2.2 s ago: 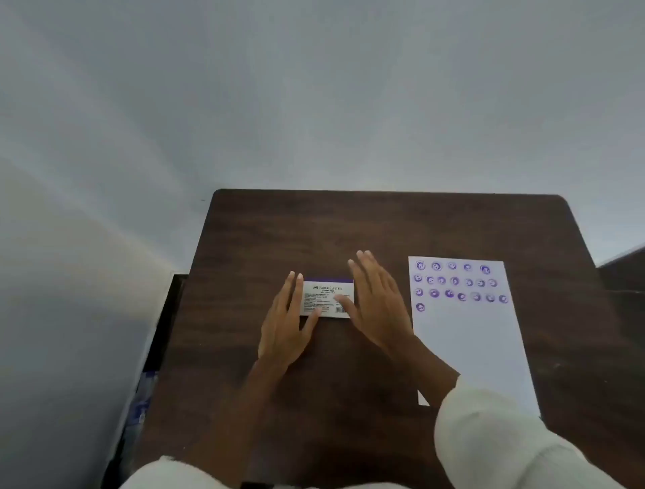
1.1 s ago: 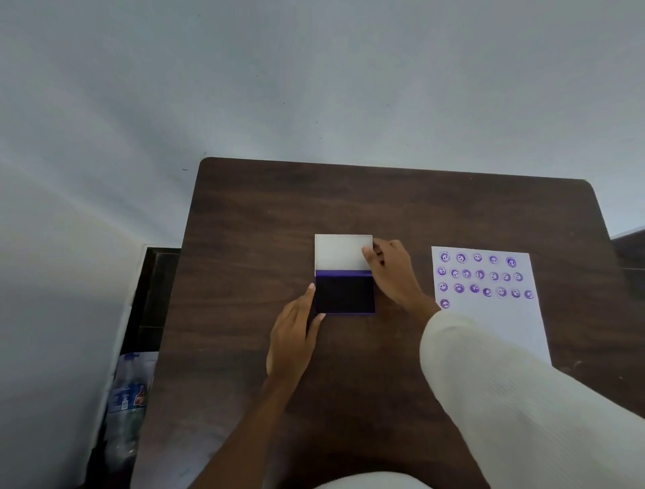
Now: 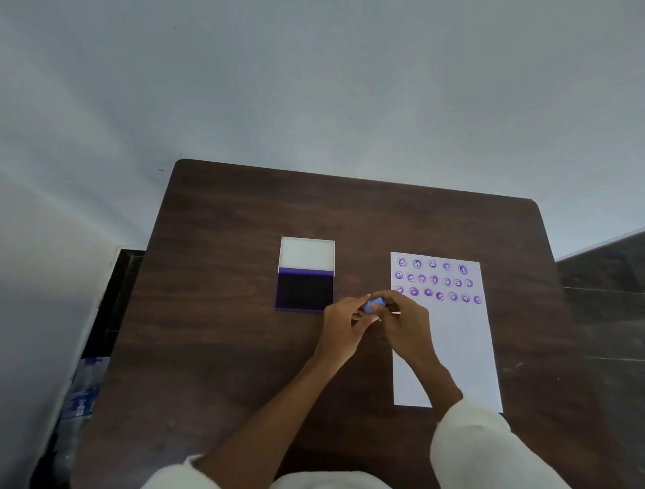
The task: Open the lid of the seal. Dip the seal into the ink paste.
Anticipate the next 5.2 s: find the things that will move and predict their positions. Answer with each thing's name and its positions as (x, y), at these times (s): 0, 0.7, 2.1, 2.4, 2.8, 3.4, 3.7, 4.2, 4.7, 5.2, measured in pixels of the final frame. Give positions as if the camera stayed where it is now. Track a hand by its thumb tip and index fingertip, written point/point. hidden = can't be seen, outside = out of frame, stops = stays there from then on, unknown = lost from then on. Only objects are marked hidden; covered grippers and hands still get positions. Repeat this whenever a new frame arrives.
small blue seal stamp: (378, 303) (402, 296) (316, 287) (316, 286) (314, 289) (310, 291) (308, 292) (301, 292) (297, 293) (360, 301)
round blue seal cap: (368, 308) (368, 293) stops
left hand: (373, 312)/(367, 304) (371, 298)/(362, 290) (294, 307)/(276, 280) (293, 308)/(275, 279) (293, 308)/(276, 279) (293, 308)/(275, 279) (294, 309)/(277, 279) (294, 308)/(276, 280) (294, 308)/(277, 280) (294, 311)/(271, 274)
right hand: (375, 305)/(377, 300) (409, 293)/(406, 288) (320, 292)/(304, 296) (312, 295)/(313, 282) (312, 306)/(312, 288) (309, 298)/(307, 285) (306, 311)/(303, 290) (299, 302)/(297, 286) (304, 309)/(292, 287) (358, 299)/(354, 295)

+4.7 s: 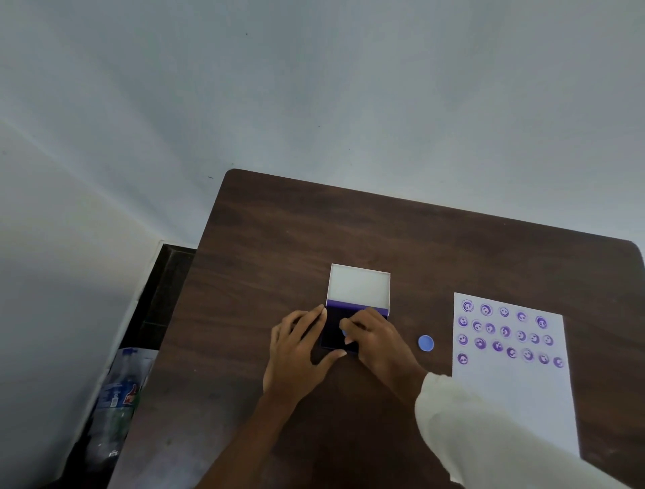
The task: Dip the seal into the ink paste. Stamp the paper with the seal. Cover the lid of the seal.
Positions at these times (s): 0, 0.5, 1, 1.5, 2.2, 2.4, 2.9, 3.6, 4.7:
small blue seal stamp: (346, 332) (424, 360) (513, 383) (485, 363) (480, 365) (487, 363) (565, 393) (452, 354) (430, 344)
left hand: (342, 350)/(324, 314) (342, 354)/(319, 307) (456, 429)/(452, 389) (461, 439)/(455, 396) (461, 439)/(455, 398) (462, 441)/(455, 398) (462, 435)/(458, 392) (325, 370)/(329, 351) (324, 306)/(323, 291)
right hand: (351, 350)/(341, 325) (421, 355)/(416, 350) (504, 381)/(511, 376) (473, 382)/(481, 361) (474, 384)/(480, 360) (480, 375)/(485, 356) (554, 388)/(559, 380) (445, 355)/(450, 345) (430, 348)/(437, 331)

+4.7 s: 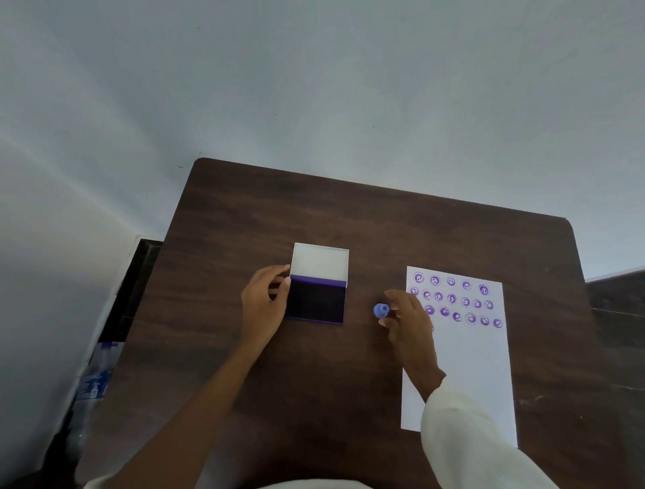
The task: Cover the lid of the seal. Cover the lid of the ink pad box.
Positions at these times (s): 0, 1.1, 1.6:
purple ink pad box with white hinged lid: (317, 283) (319, 291) (316, 300)
left hand: (285, 279)/(285, 266) (276, 272)/(281, 258) (280, 308)/(283, 291)
right hand: (382, 313)/(389, 299) (355, 290)/(354, 269) (346, 331)/(346, 308)

